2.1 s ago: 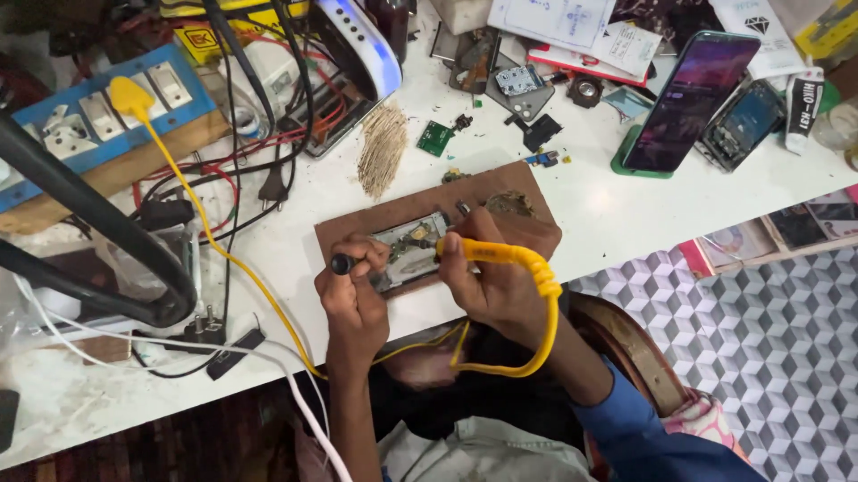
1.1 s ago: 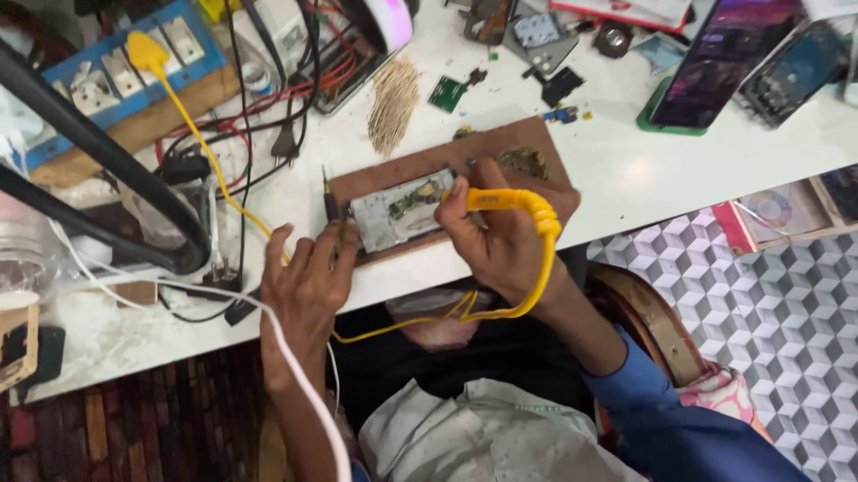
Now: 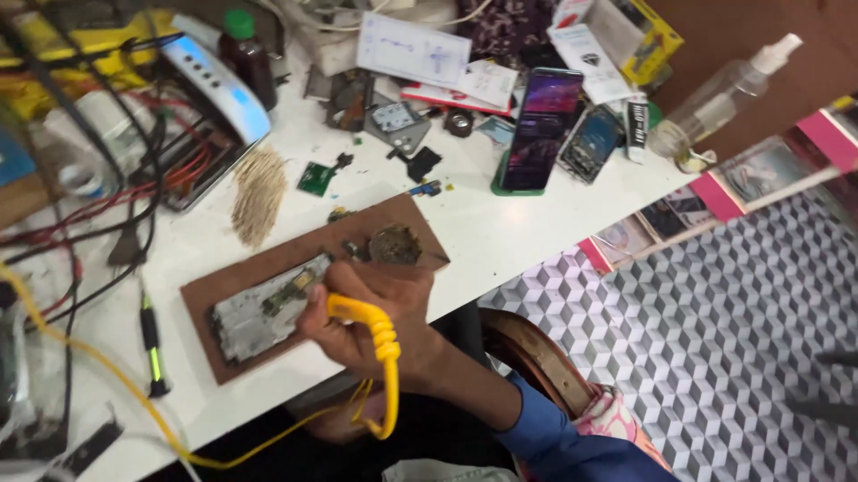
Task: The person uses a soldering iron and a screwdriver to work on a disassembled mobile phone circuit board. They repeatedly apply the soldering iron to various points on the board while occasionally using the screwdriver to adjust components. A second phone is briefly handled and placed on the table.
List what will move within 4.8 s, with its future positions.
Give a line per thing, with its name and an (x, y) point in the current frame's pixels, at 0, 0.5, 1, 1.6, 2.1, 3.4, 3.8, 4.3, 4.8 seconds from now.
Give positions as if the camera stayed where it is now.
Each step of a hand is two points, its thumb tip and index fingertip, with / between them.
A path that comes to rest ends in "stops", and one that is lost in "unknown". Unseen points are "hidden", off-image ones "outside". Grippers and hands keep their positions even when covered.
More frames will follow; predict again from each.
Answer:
yellow soldering iron: (346, 308) (356, 304) (360, 322) (350, 316) (346, 316) (266, 350) (284, 362) (272, 377) (279, 380)
left hand: (334, 400)/(348, 370) (293, 397)/(299, 367) (311, 438)/(312, 412) (259, 417)/(256, 394) (281, 447)/(275, 427) (304, 319)/(295, 299) (326, 332)/(310, 308) (319, 345)/(302, 307) (325, 340)/(315, 305)
right hand: (311, 281)/(344, 307) (318, 293)/(336, 307) (343, 303)/(334, 307) (320, 295)/(338, 309) (305, 301)/(324, 318) (532, 236)/(568, 221) (506, 138)/(587, 123) (515, 127)/(589, 114) (515, 127)/(591, 119)

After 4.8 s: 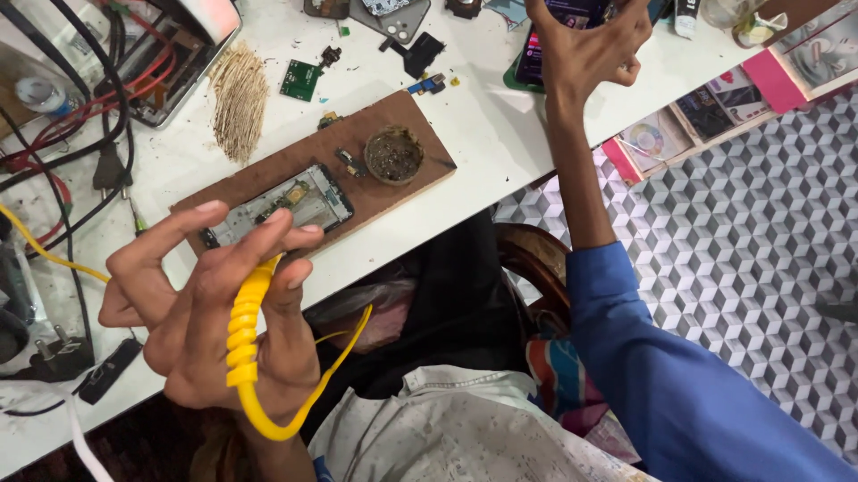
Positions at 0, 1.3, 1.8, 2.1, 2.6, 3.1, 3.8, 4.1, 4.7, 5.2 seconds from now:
yellow soldering iron: (255, 284) (265, 278) (273, 284) (204, 301) (148, 297) (129, 282) (130, 272) (140, 271) (146, 269) (162, 253)
smartphone with lit screen: (563, 24) (514, 53) (514, 53) (504, 39) (521, 30) (616, 25) (617, 23) (590, 18) (582, 28) (579, 22)
left hand: (300, 240)/(290, 204) (331, 253)/(298, 211) (323, 281)/(313, 220) (225, 311)/(247, 213) (156, 306)/(192, 242) (28, 346)/(85, 292) (89, 330)/(58, 307) (107, 296)/(76, 291) (102, 302)/(115, 280) (108, 286)/(113, 275)
right hand: (532, 1)/outside (577, 65)/(597, 70) (557, 40)/(579, 51) (479, 70)/(550, 34) (505, 62)/(541, 31) (609, 32)/outside (648, 12)/outside (615, 1)/outside (603, 15)/outside (597, 10)/outside

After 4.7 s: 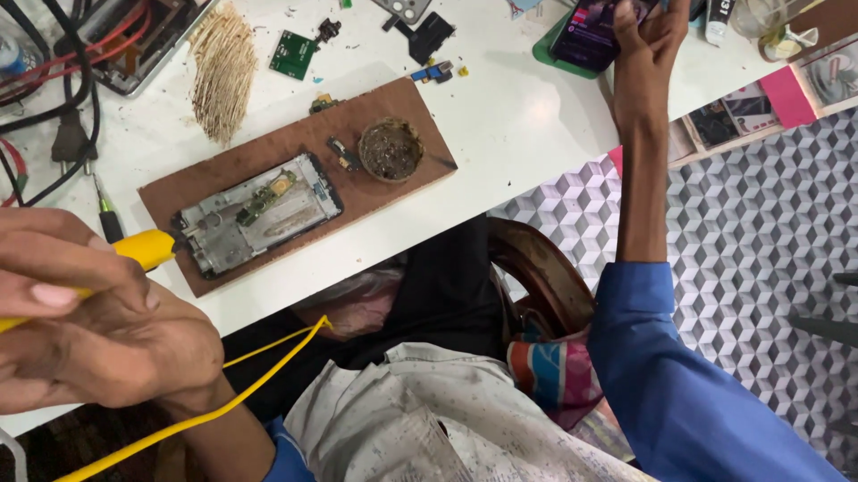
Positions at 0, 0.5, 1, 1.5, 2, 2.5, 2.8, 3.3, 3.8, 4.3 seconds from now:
yellow soldering iron: (107, 264) (123, 255) (121, 253) (129, 245) (127, 255) (121, 254) (121, 260) (118, 256) (141, 249) (121, 266)
smartphone with lit screen: (601, 24) (599, 19) (576, 29) (589, 20) outside outside outside (595, 4) outside outside
left hand: (54, 302)/(71, 274) (56, 293)/(64, 278) (52, 295)/(66, 277) (44, 299)/(69, 266) (100, 267)/(99, 267) (77, 293)/(101, 274) (81, 282)/(107, 265) (75, 277)/(72, 277) (87, 271)/(109, 266) (35, 303)/(93, 265)
right hand: (625, 13)/outside (621, 8)/outside (606, 12)/outside (621, 1)/(640, 11) outside (590, 18)/outside outside outside outside outside

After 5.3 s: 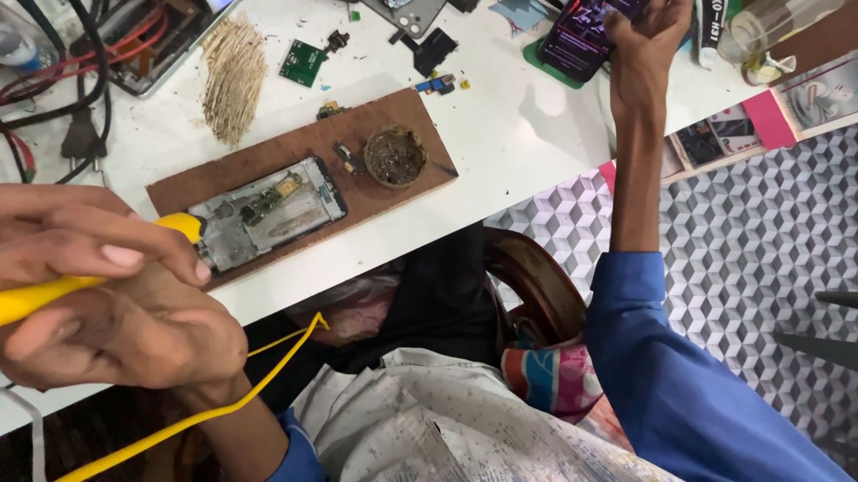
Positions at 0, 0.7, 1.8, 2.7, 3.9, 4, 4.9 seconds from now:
yellow soldering iron: (134, 249) (140, 262) (231, 269) (378, 239) (539, 153) (536, 158) (487, 244)
smartphone with lit screen: (590, 27) (582, 31) (603, 5) (604, 14) stops
left hand: (72, 296)/(105, 262) (143, 294)/(189, 247) (288, 270)/(288, 270) (438, 290)/(461, 245) (237, 283)/(123, 243) (239, 285)/(131, 245) (306, 262)/(234, 212)
right hand: (612, 20)/outside (652, 23)/outside outside (480, 201)/(520, 169) (570, 142)/(542, 145) (566, 143)/(540, 148) (476, 269)/(495, 231)

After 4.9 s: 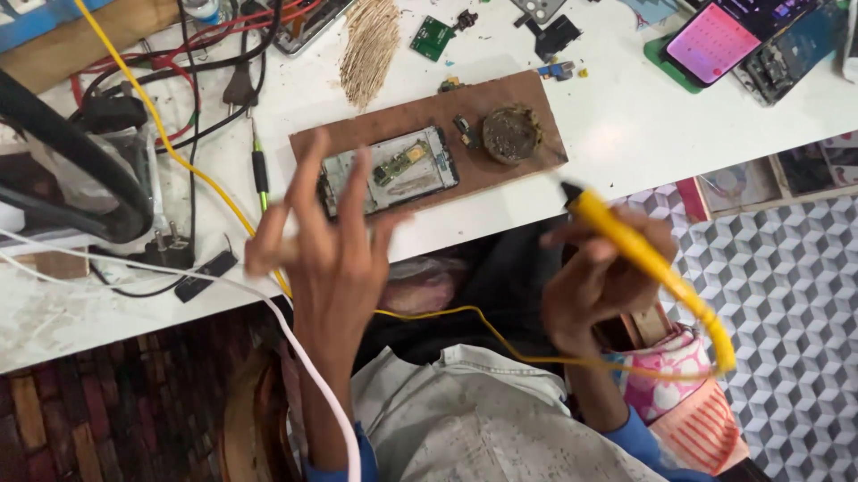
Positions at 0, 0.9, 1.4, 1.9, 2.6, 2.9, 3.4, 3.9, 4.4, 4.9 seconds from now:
yellow soldering iron: (610, 228) (356, 302) (306, 283) (276, 266) (283, 248) (280, 253) (287, 254) stops
left hand: (421, 225)/(371, 166) (367, 338)/(344, 349) (279, 331)/(265, 292) (260, 312)/(246, 271) (311, 224)/(295, 233) (262, 283)/(253, 252) (261, 300)/(248, 259) (258, 300)/(240, 258) stops
right hand: (597, 250)/(617, 217) (670, 248)/(714, 237) (852, 58)/outside (850, 88)/outside (836, 104)/outside (827, 91)/outside (743, 55)/outside (758, 60)/outside (704, 82)/outside (709, 101)/outside

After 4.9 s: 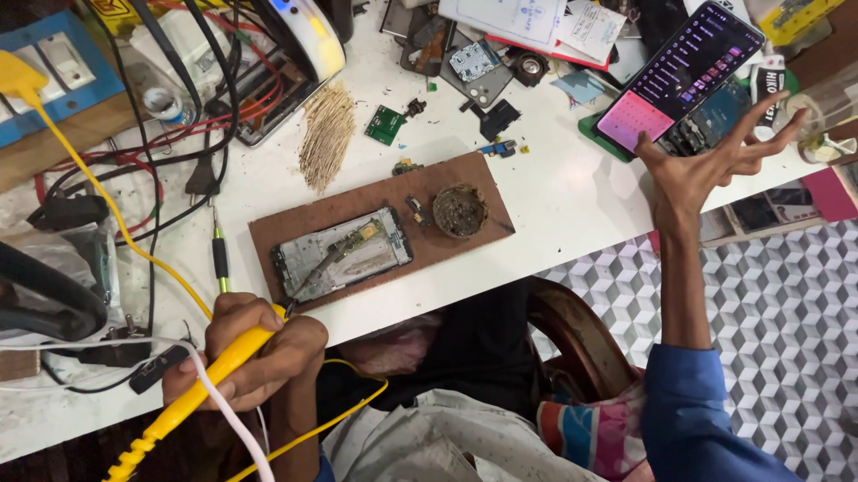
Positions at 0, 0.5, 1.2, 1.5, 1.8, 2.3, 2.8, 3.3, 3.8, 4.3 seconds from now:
yellow soldering iron: (247, 344) (245, 347) (269, 342) (270, 340) (271, 343) (266, 339) (268, 342) (270, 346) stops
left hand: (216, 398)/(192, 353) (218, 399)/(196, 356) (251, 378)/(245, 347) (258, 365)/(253, 339) (264, 362)/(256, 339) (259, 362)/(253, 333) (266, 354)/(259, 334) (273, 360)/(262, 337) (264, 377)/(254, 346) (270, 362)/(258, 344)
right hand: (649, 160)/(772, 107) (641, 155)/(773, 108) (664, 121)/(799, 110) (645, 117)/(786, 113) (654, 112)/(789, 113) (637, 114)/(778, 102) (641, 118)/(781, 105) (648, 129)/(788, 106) (652, 126)/(786, 115) (646, 121)/(741, 74)

